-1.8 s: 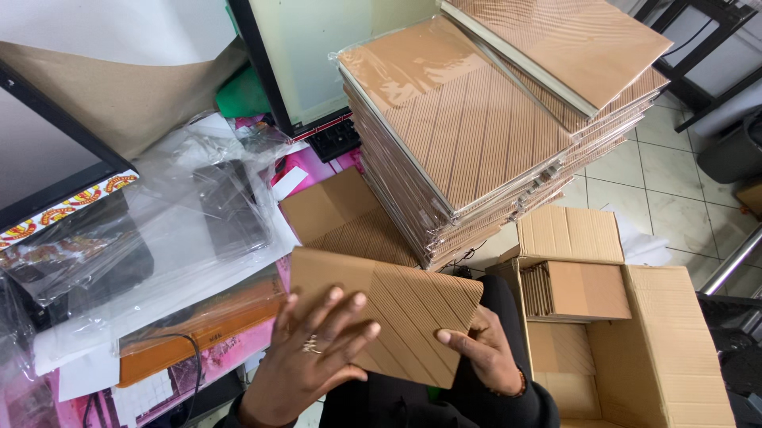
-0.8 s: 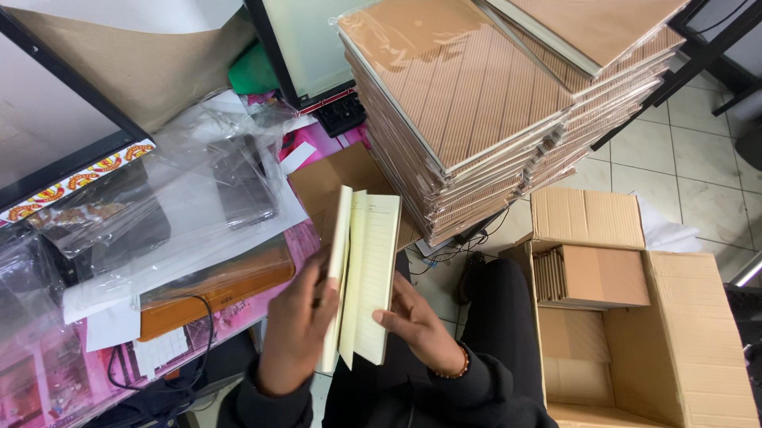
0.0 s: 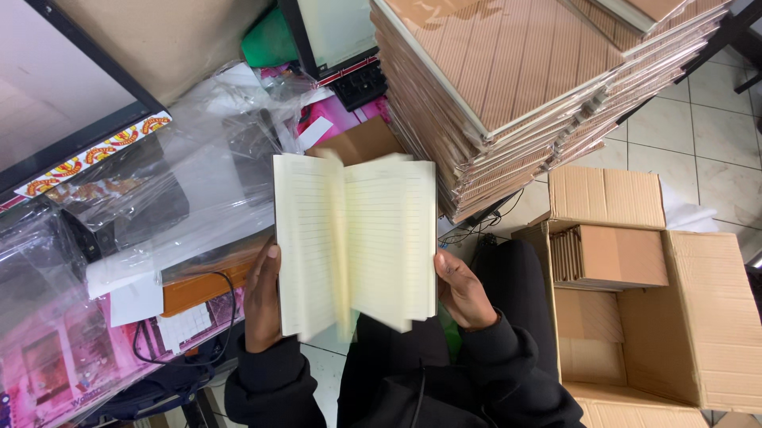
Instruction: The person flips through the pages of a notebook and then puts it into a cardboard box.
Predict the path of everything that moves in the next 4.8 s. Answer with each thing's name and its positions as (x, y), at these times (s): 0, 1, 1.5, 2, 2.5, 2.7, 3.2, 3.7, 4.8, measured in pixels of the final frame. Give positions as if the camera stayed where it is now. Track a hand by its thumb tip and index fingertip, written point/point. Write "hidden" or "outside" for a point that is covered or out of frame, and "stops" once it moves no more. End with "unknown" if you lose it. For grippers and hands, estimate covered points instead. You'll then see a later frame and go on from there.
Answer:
tan notebook with diagonal stripes: (354, 246) (357, 279) (345, 277) (351, 273) (353, 281) (363, 271) (365, 263) (363, 261) (401, 295)
left hand: (262, 251)/(284, 224) (358, 310)/(331, 260) (307, 303)/(317, 258) (285, 299)/(298, 260) (345, 314)/(329, 261) (354, 312)/(326, 260) (317, 298)/(319, 257) (297, 305)/(297, 284) (362, 327)/(357, 322)
right hand: (435, 253)/(408, 236) (363, 305)/(359, 280) (384, 286)/(368, 273) (423, 258)/(405, 257) (397, 283)/(374, 272) (405, 273)/(380, 262) (439, 246)/(417, 242) (442, 247)/(418, 241) (460, 314)/(458, 282)

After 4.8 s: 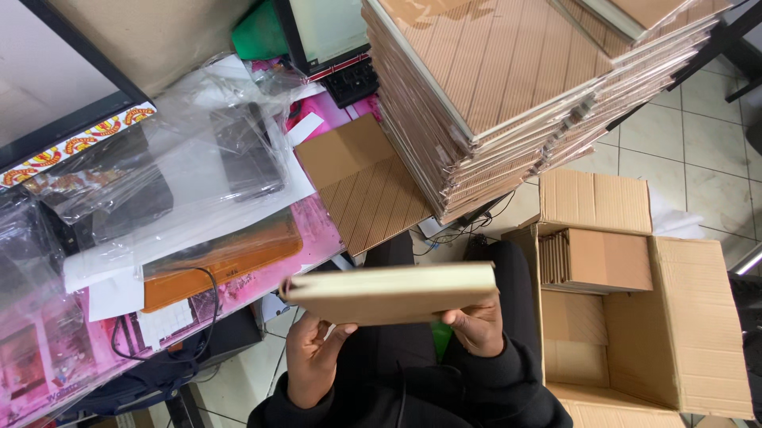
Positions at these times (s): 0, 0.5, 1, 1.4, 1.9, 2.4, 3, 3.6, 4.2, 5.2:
tan notebook with diagonal stripes: (391, 294) (468, 361) (578, 364) (601, 336) (626, 318) (577, 338) (553, 320) (566, 321) (564, 319) (586, 304)
left hand: (350, 325)/(345, 320) (403, 368)/(403, 320) (508, 342)/(511, 317) (553, 314)/(551, 294) (588, 310)/(580, 296) (568, 326)/(564, 306) (525, 314)/(516, 309) (546, 310)/(535, 302) (624, 274)/(620, 269) (404, 246)/(415, 240)
right hand: (449, 314)/(447, 282) (549, 369)/(508, 329) (643, 388)/(621, 345) (623, 358)/(621, 335) (657, 343)/(657, 340) (582, 360)/(581, 358) (555, 333)/(559, 346) (553, 327)/(561, 341) (560, 334)/(582, 349) (509, 253)/(499, 239)

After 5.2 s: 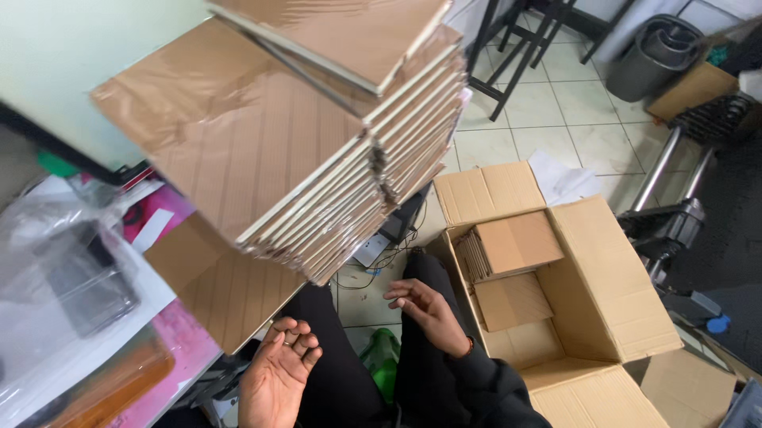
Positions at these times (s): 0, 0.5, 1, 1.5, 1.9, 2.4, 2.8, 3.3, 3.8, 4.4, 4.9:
tan notebook with diagonal stripes: (229, 125) (229, 125) (229, 133) (238, 255) (286, 415) (252, 388) (255, 390) (239, 380) (238, 379) (249, 367) (225, 398)
clear plastic notebook sleeve: (229, 125) (229, 125) (229, 133) (238, 255) (286, 415) (252, 388) (255, 390) (239, 380) (238, 379) (249, 367) (227, 398)
left hand: (280, 338)/(292, 325) (226, 364)/(238, 353) (247, 358)/(261, 346) (245, 364)/(255, 342) outside/(204, 406) (181, 405)/(185, 387) (189, 401)/(193, 387) (165, 401)/(174, 384) outside outside outside/(150, 425)
right hand: (399, 300)/(388, 286) (306, 314)/(305, 313) (232, 242)/(238, 188) (307, 353)/(287, 327) (382, 406)/(375, 378) (335, 323)/(332, 308) (332, 322)/(330, 328) (332, 296)/(325, 305) (319, 304)/(351, 281) (325, 302)/(331, 304) (344, 309)/(344, 313)

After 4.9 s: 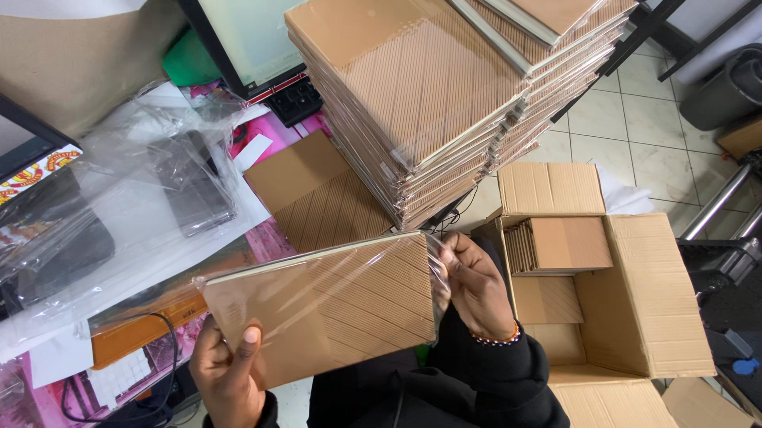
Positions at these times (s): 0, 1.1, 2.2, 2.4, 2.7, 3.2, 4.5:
tan notebook with diagonal stripes: (321, 309) (306, 293) (328, 312) (336, 317) (353, 313) (354, 321) (439, 279)
clear plastic notebook sleeve: (324, 309) (309, 293) (328, 312) (336, 318) (353, 313) (352, 321) (250, 315)
left hand: (253, 329)/(247, 319) (238, 326)/(229, 298) (254, 335)/(257, 330) (232, 338)/(264, 317) (254, 325)/(257, 324) (243, 334)/(257, 342) (194, 352)/(176, 348)
right hand: (444, 253)/(444, 257) (431, 271)/(437, 259) (414, 291)/(410, 270) (405, 299)/(395, 272) (424, 291)/(417, 264) (434, 301)/(427, 272) (516, 278)/(519, 241)

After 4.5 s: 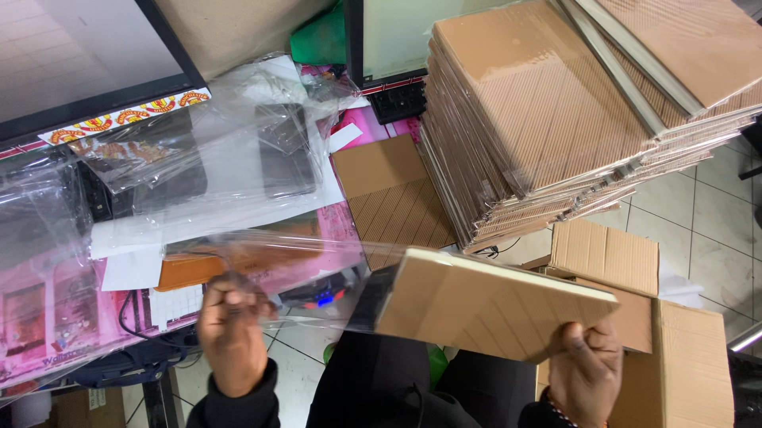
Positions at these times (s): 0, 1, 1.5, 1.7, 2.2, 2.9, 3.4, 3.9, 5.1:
tan notebook with diagonal stripes: (491, 307) (508, 299) (506, 302) (487, 302) (419, 285) (412, 277) (404, 241) (397, 251) (365, 274)
clear plastic notebook sleeve: (319, 283) (263, 68) (296, 80) stops
left hand: (257, 301)/(244, 292) (195, 110)/(198, 109) (208, 194)/(171, 137) (307, 276)/(310, 256) (357, 309)/(320, 338) (342, 318)/(387, 313) (409, 306)/(388, 239) (415, 302)/(372, 233) (316, 298)/(323, 254)
right hand: (575, 330)/(586, 294) (591, 325)/(593, 300) (588, 328)/(591, 304) (565, 322)/(568, 294) (495, 321)/(498, 285) (447, 318)/(439, 280) (404, 310)/(408, 256) (413, 295)/(394, 255) (432, 303)/(413, 288)

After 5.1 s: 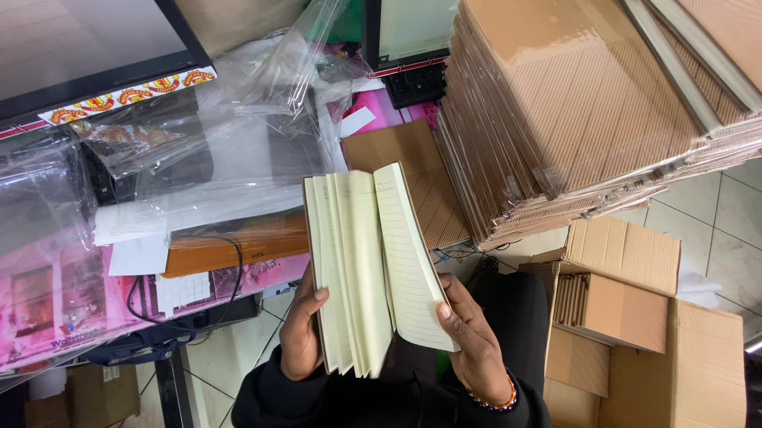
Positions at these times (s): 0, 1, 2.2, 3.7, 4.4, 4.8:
tan notebook with diagonal stripes: (371, 269) (388, 261) (388, 260) (387, 273) (379, 267) (382, 272)
left hand: (321, 292)/(328, 246) (335, 280)/(332, 233) (314, 271)/(317, 237) (347, 282)/(344, 236) (311, 264)/(330, 228) (333, 278)/(341, 227)
right hand: (440, 303)/(421, 286) (462, 292)/(468, 248) (471, 290)/(455, 247) (420, 279)/(416, 289) (441, 260)/(415, 246) (436, 269)/(419, 241)

